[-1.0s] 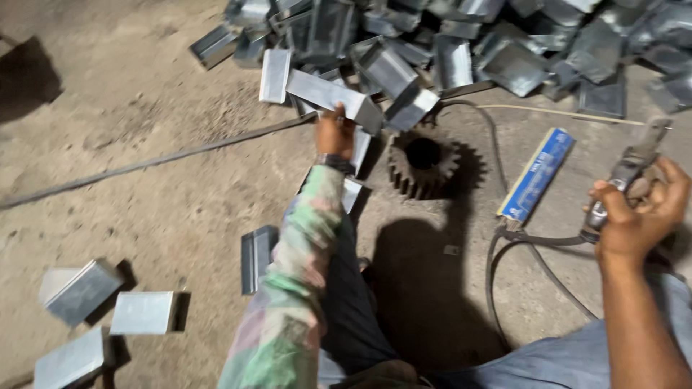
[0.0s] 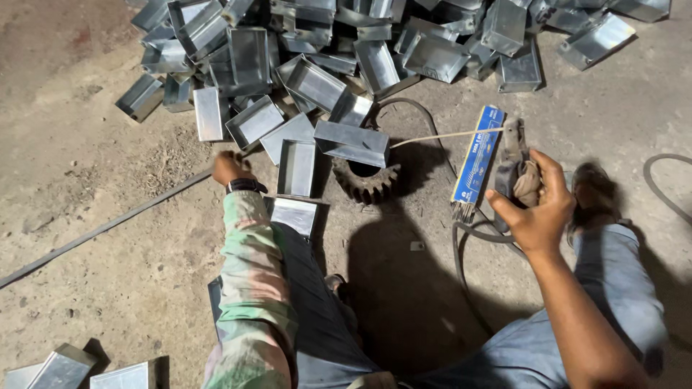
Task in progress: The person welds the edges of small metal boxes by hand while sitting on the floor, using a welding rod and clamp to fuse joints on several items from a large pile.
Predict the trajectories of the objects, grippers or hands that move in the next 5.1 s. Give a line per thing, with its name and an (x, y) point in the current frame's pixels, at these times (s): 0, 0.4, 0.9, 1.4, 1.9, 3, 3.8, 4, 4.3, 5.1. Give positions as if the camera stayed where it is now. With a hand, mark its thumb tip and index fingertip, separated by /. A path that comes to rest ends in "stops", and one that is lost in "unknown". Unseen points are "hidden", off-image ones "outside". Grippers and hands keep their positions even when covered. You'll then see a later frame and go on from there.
welding electrode holder with rod: (510, 173) (499, 173) (489, 170) (486, 169) (484, 164) (486, 164) (500, 165) (502, 169) (500, 170) (487, 170)
left hand: (229, 153)/(228, 150) (226, 150)/(224, 149) (226, 144)/(225, 143) (228, 142)/(226, 141) (227, 143)/(226, 146) (231, 137)/(228, 136) (343, 124)/(339, 127) (354, 133)/(354, 131) (363, 137)/(361, 133) (252, 91)/(252, 90)
right hand: (493, 193)/(530, 154) (477, 194)/(516, 154) (472, 192)/(508, 151) (469, 193)/(503, 152) (463, 190)/(497, 147) (467, 190)/(504, 152) (473, 184)/(521, 152) (475, 186)/(522, 153) (474, 189)/(520, 156) (466, 191)/(506, 156)

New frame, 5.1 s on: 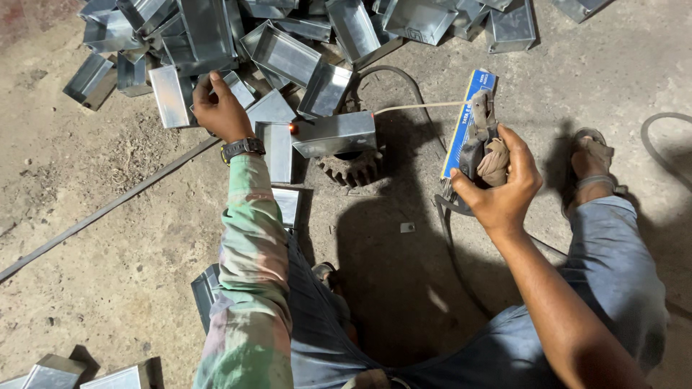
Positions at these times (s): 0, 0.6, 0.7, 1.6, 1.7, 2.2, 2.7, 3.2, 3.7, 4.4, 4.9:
small galvanized metal box: (334, 135) (334, 135) (334, 135) (334, 135) (334, 135) (334, 135) (334, 135) (338, 130) (338, 150) (333, 121) (334, 120)
left hand: (213, 75)/(214, 73) (215, 76)/(215, 75) (217, 75)/(219, 75) (254, 76)/(251, 77) (253, 76)/(250, 77) (251, 74)/(249, 78) (256, 75)/(254, 79) (340, 140)/(329, 106) (352, 163)/(346, 154) (335, 124)/(341, 116) (236, 72)/(236, 70)

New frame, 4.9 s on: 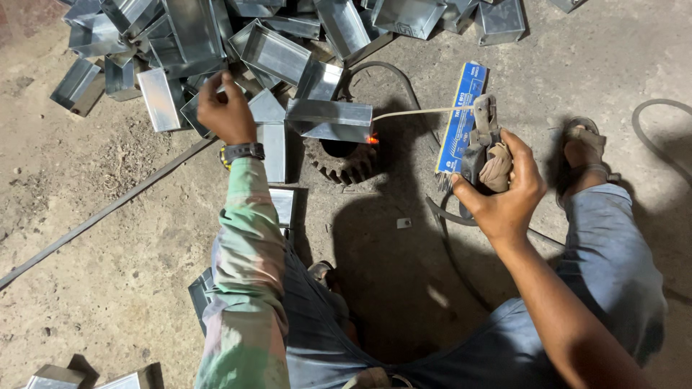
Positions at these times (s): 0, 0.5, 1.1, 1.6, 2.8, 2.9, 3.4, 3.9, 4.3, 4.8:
left hand: (227, 74)/(226, 72) (222, 76)/(224, 76) (241, 84)/(241, 86) (312, 112)/(304, 116) (264, 62)/(263, 66) (255, 60)/(255, 64) (249, 60)/(250, 64) (250, 63)/(249, 64) (250, 64)/(251, 65) (281, 75)/(277, 78)
right hand: (457, 174)/(501, 133) (456, 173)/(498, 133) (451, 172)/(493, 129) (461, 169)/(511, 132) (451, 175)/(495, 134) (450, 174)/(494, 134) (451, 175)/(494, 135) (454, 173)/(492, 131) (448, 175)/(487, 131) (449, 173)/(496, 132)

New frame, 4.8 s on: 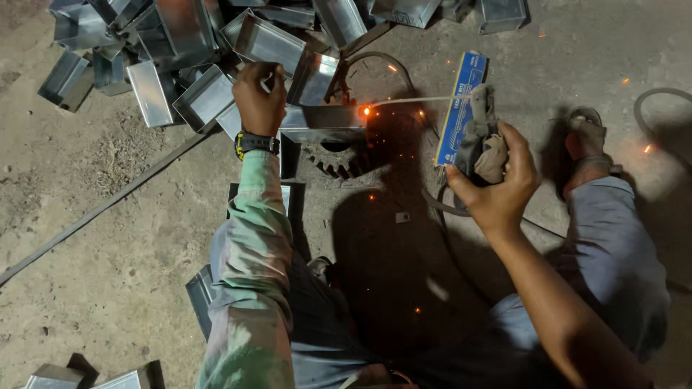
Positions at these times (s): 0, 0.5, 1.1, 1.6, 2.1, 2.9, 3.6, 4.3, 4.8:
welding electrode holder with rod: (479, 137) (478, 140) (507, 134) (539, 137) (543, 134) (540, 134) (519, 134) (459, 149) (452, 148)
small galvanized metal box: (323, 123) (323, 123) (323, 123) (337, 149) (243, 83) stops
small galvanized metal box: (283, 200) (283, 200) (283, 200) (283, 200) (283, 200) (260, 170) (314, 122) (307, 117) (307, 117)
left hand: (277, 66)/(273, 69) (270, 61)/(270, 63) (317, 105)/(303, 85) (327, 137)/(337, 124) (264, 155)/(258, 153) (259, 168)/(262, 174) (266, 103)/(286, 106) (179, 110)/(172, 114) (179, 111)/(177, 115)
right hand: (451, 166)/(499, 124) (454, 168)/(495, 126) (471, 162)/(529, 124) (508, 158)/(564, 125) (514, 155)/(566, 125) (511, 149)/(563, 118) (493, 153)/(540, 119) (437, 172)/(476, 127) (430, 173)/(464, 128)

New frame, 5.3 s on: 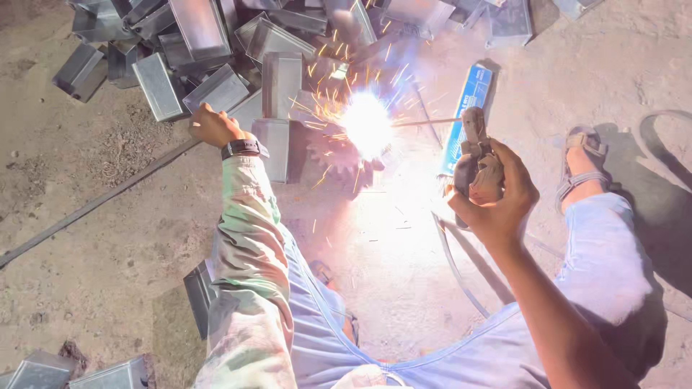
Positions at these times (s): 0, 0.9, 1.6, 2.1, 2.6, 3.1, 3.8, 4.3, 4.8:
welding electrode holder with rod: (475, 160) (492, 154) (496, 159) (484, 156) (482, 156) (490, 150) (500, 150) stops
small galvanized metal box: (333, 119) (330, 116) (340, 134) (333, 136) (333, 136) (333, 136) (341, 140) (345, 153) (336, 115)
left hand: (203, 104)/(199, 110) (315, 111)/(302, 115) (347, 117)/(345, 113) (252, 67)/(252, 68) (252, 68)/(250, 70) (300, 87)/(289, 75) (335, 153)/(333, 142) (333, 138)/(337, 126) (330, 120)/(338, 111)
right hand: (453, 184)/(490, 143) (462, 176)/(513, 141) (466, 181)/(517, 145) (458, 179)/(502, 141) (458, 179)/(498, 139) (459, 177)/(505, 140) (467, 174)/(520, 138) stops

